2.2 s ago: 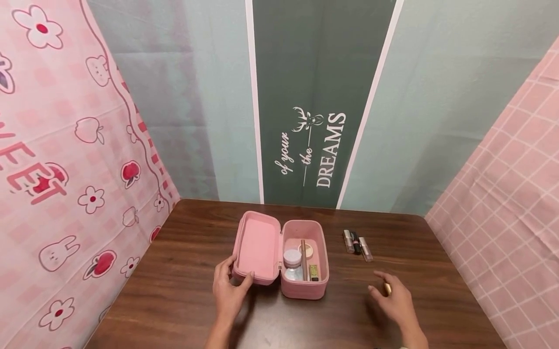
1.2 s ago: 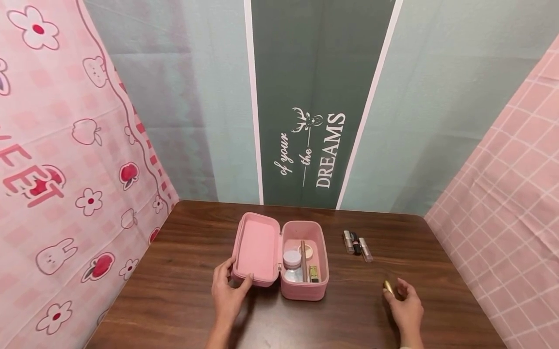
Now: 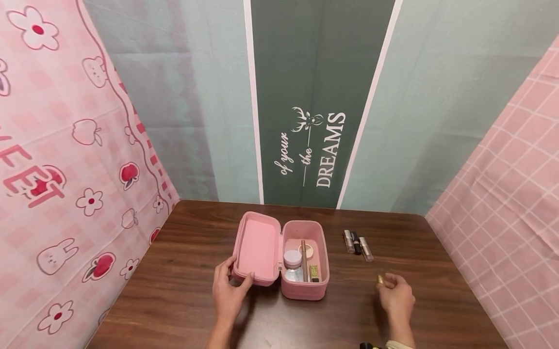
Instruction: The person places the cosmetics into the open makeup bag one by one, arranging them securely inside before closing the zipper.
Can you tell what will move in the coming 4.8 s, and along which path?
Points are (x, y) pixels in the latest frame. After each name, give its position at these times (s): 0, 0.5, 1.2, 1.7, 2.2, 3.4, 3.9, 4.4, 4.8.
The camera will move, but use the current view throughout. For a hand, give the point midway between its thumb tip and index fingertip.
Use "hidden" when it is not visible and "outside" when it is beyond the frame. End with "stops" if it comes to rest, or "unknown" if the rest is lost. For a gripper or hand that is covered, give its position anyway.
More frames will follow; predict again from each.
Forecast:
gold lipstick tube: (381, 281) (364, 261) (348, 244) (340, 238) (328, 234) (315, 256) stops
right hand: (393, 285) (376, 263) (359, 245) (348, 240) (336, 235) (327, 232) (319, 245) (330, 247) (342, 250)

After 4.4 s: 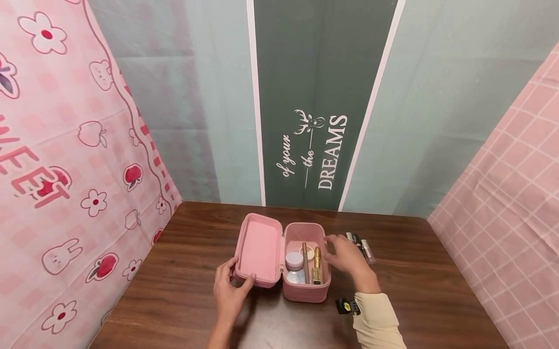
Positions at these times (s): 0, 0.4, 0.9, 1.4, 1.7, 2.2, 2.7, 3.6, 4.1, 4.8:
pink lip gloss tube with silver cap: (368, 251) (368, 251) (368, 251) (368, 251) (368, 251) (367, 250) (368, 250) (366, 251) (359, 248) (347, 244)
right hand: (332, 249) (344, 252) (357, 258) (367, 257) (373, 253) (379, 254) (379, 255) (379, 256) (372, 252) (361, 248)

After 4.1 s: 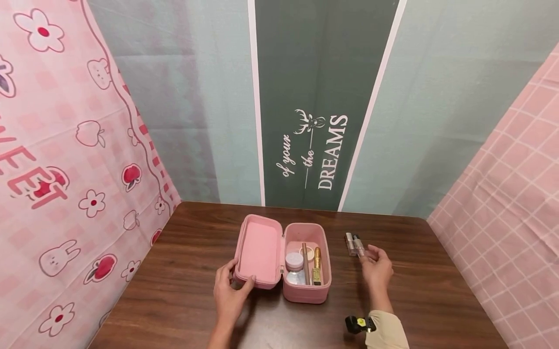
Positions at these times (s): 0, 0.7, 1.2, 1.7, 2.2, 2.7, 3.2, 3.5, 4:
pink lip gloss tube with silver cap: (360, 249) (348, 245) (339, 245) (327, 243) (319, 238) (316, 244) (317, 257) stops
right hand: (373, 253) (361, 249) (351, 247) (337, 243) (328, 237) (325, 236) (327, 240) (323, 253) (331, 253)

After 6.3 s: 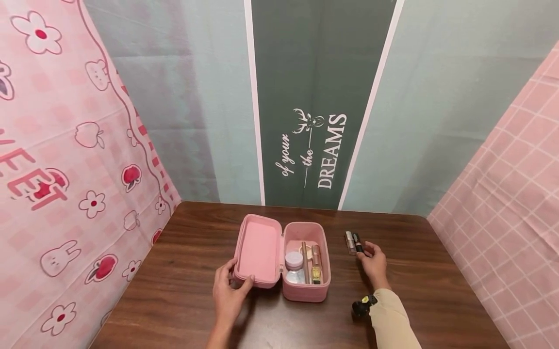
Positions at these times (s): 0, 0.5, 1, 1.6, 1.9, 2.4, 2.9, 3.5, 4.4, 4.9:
black cosmetic tube: (358, 244) (358, 244) (357, 242) (359, 246) (360, 246) (358, 245) (354, 242) (342, 235) (323, 232) (315, 233)
right hand: (370, 251) (370, 248) (368, 247) (371, 250) (371, 251) (370, 251) (366, 249) (354, 239) (334, 235) (325, 236)

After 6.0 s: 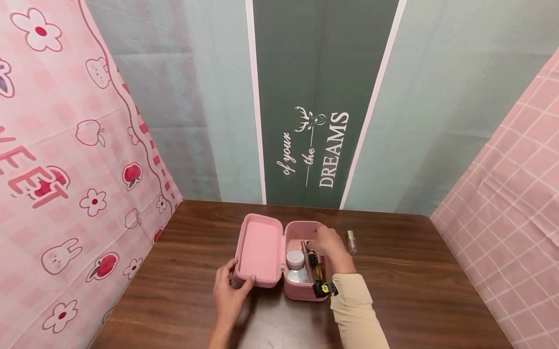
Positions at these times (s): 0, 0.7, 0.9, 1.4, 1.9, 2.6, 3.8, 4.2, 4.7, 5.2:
right hand: (317, 239) (322, 244) (328, 245) (341, 245) (352, 250) (363, 245) (359, 241) (365, 240) (366, 244) (364, 240)

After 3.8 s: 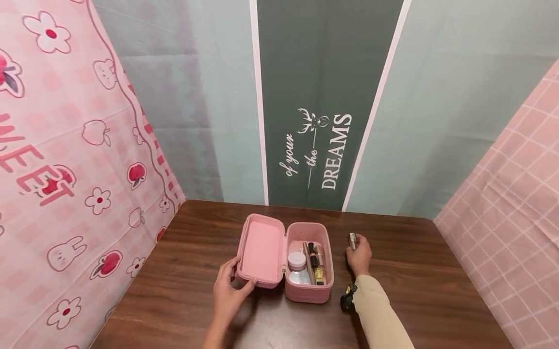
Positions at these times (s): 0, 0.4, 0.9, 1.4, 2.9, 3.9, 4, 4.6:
clear cosmetic tube with pale cap: (353, 241) (356, 241) (355, 243) (354, 241) (321, 234) (315, 232) (315, 231) (308, 252)
right hand: (361, 244) (367, 242) (368, 246) (366, 242) (333, 234) (323, 233) stops

